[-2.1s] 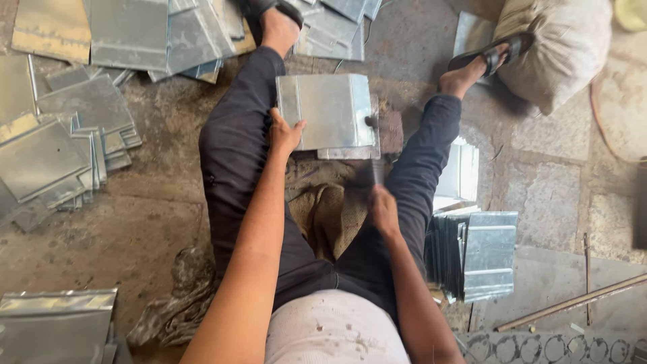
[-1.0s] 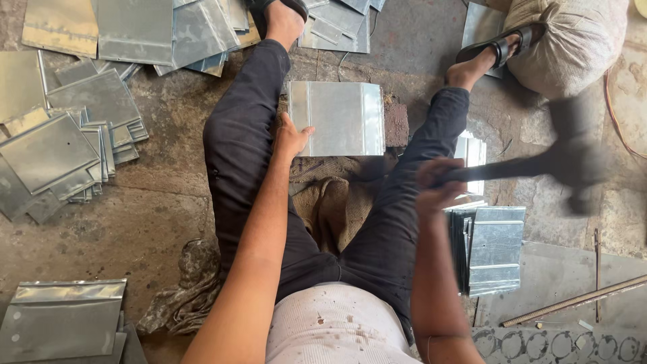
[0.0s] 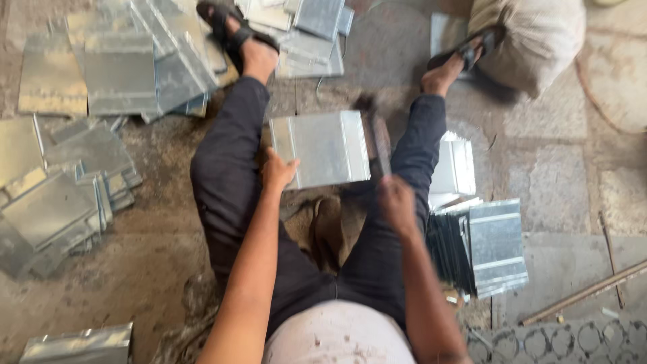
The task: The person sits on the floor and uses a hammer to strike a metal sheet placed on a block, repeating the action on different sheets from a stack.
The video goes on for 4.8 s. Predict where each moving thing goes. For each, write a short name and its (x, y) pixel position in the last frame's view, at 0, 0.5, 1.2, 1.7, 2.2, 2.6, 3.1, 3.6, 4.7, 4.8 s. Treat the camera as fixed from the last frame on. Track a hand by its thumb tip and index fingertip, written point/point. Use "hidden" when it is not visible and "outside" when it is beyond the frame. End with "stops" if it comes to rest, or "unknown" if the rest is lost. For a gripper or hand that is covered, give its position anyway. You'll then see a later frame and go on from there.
metal hammer: (381, 150) (362, 157) (363, 145) (399, 126) (357, 138) (362, 138) (373, 134) (351, 147) (377, 167) (375, 174)
ridged metal sheet: (319, 150) (314, 150) (315, 148) (316, 149) (312, 151) (307, 143) (305, 140) (295, 135) (302, 135) (302, 132)
left hand: (296, 162)/(270, 152) (296, 161)/(267, 152) (299, 160)/(266, 149) (299, 160)/(270, 153) (297, 156)/(266, 148) (293, 152)/(267, 147) (294, 146)/(262, 141) (285, 143)/(265, 144) (291, 148)/(265, 145) (291, 148)/(264, 145)
right hand: (386, 178)/(382, 192) (373, 177)/(369, 188) (371, 164)/(367, 179) (390, 151)/(380, 157) (371, 150)/(371, 165) (372, 156)/(372, 172) (374, 163)/(369, 174) (367, 167)/(368, 180) (390, 193)/(381, 210) (378, 196)/(371, 212)

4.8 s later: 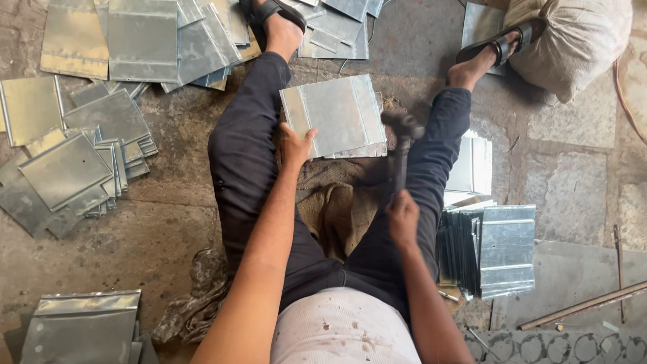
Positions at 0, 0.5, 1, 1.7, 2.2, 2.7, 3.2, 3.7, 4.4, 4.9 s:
metal hammer: (400, 167) (401, 174) (391, 173) (382, 173) (383, 157) (386, 170) stops
ridged metal sheet: (333, 116) (331, 117) (331, 114) (243, 53) (183, 26) stops
left hand: (314, 132)/(287, 127) (312, 130)/(287, 127) (313, 127)/(289, 124) (218, 89)/(215, 88) (297, 130)/(286, 120) (377, 194)/(368, 186) outside outside (361, 158)/(341, 153) (349, 157)/(342, 154)
right hand: (399, 190)/(389, 205) (395, 198)/(389, 207) (391, 195)/(386, 211) (374, 202)/(375, 209) (388, 178)/(397, 168) (454, 247)/(487, 217) (632, 350)/outside (642, 353)/outside (436, 132)/(456, 129) (462, 188)/(475, 189)

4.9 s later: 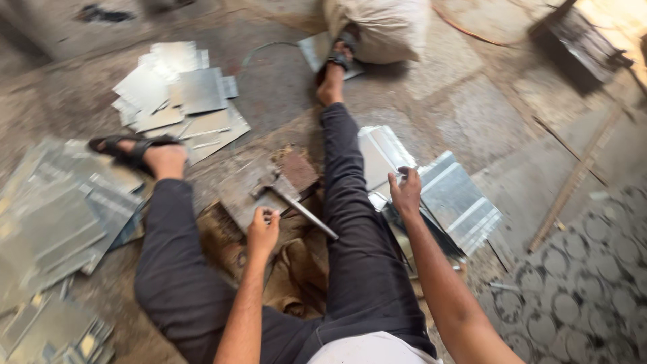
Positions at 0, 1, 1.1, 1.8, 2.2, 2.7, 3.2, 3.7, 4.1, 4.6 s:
metal hammer: (298, 206) (298, 206) (298, 206) (298, 206) (301, 205) (314, 188) (326, 174) (318, 183) (290, 198) (314, 187)
ridged metal sheet with small hole: (455, 202) (439, 199) (431, 205) (223, 204) (218, 193) (218, 188) (219, 186) (214, 185) (205, 187) (215, 190)
left hand: (276, 211)/(269, 212) (260, 218)/(262, 220) (254, 217)/(259, 220) (230, 231)/(217, 224) (217, 217)/(203, 207) (207, 202)/(187, 200) (217, 201)/(187, 196) (221, 198)/(181, 195) (210, 197)/(170, 194) (220, 199)/(181, 195)
right hand: (388, 175)/(401, 168) (413, 171)/(413, 163) (414, 167)/(409, 155) (285, 231)/(284, 206) (307, 219)/(308, 220) (321, 207)/(321, 213) (344, 202)/(335, 218) (332, 206)/(331, 219) (315, 206)/(314, 207) (322, 199)/(326, 213)

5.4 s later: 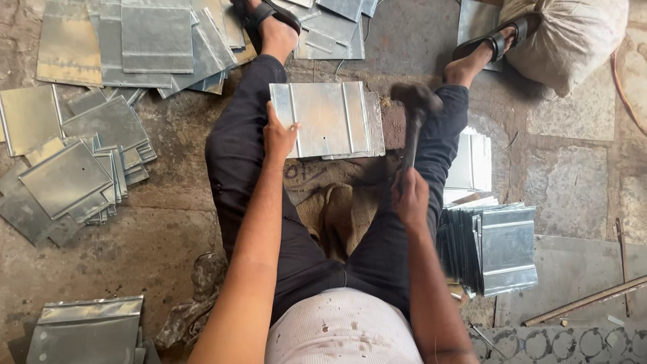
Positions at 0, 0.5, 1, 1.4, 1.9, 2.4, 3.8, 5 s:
metal hammer: (410, 142) (422, 137) (386, 150) (389, 136) (403, 122) (390, 114) (487, 223) (503, 140)
ridged metal sheet with small hole: (318, 119) (323, 122) (325, 125) (327, 127) (326, 131) (334, 119) (326, 110) (326, 112)
left hand: (299, 125)/(267, 102) (302, 126)/(271, 102) (304, 127)/(272, 103) (303, 129)/(272, 104) (298, 131)/(269, 103) (314, 126)/(283, 98) (306, 121)/(281, 108) (308, 122)/(283, 110)
right hand: (413, 172)/(398, 186) (411, 157)/(395, 170) (392, 162)/(386, 176) (394, 149)/(391, 166) (395, 140)/(386, 154) (397, 130)/(393, 151) (459, 222)/(438, 210) (475, 185)/(450, 182)

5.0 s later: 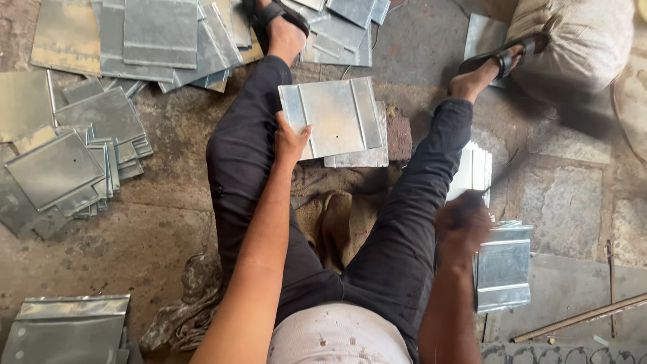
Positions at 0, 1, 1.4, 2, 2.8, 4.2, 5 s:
metal hammer: (511, 167) (429, 199) (505, 171) (419, 158) (489, 153) (461, 139) (519, 142)
ridged metal sheet with small hole: (330, 118) (331, 125) (331, 127) (332, 126) (333, 129) (337, 135) (335, 140)
left hand: (311, 128)/(286, 113) (314, 134)/(286, 115) (313, 136)/(285, 116) (314, 136)/(288, 115) (314, 137)/(287, 116) (318, 143)/(290, 121) (315, 148)/(290, 126)
right hand: (480, 209)/(453, 203) (416, 211)/(406, 205) (479, 208)/(452, 208) (420, 198)/(409, 209) (468, 200)/(451, 204) (450, 188)/(432, 197) (481, 191)/(455, 192)

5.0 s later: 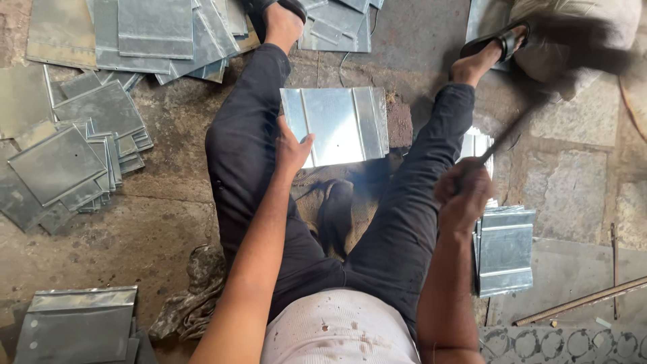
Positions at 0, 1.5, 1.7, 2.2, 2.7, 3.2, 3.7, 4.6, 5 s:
metal hammer: (516, 123) (583, 152) (455, 154) (543, 120) (394, 114) (474, 155) (525, 100) (464, 141) (435, 105)
left hand: (312, 135)/(285, 114) (321, 138)/(297, 130) (315, 138)/(292, 127) (317, 136)/(294, 125) (312, 134)/(285, 116) (314, 139)/(292, 126) (317, 141)/(292, 125) (313, 138)/(291, 126) (311, 134)/(286, 118)
right hand: (477, 173)/(451, 176) (525, 181)/(491, 176) (424, 174)/(423, 170) (487, 179)/(460, 167) (397, 150)/(389, 164) (434, 173)/(420, 153) (476, 152)/(449, 148) (430, 173)/(411, 170) (429, 149)/(418, 162)

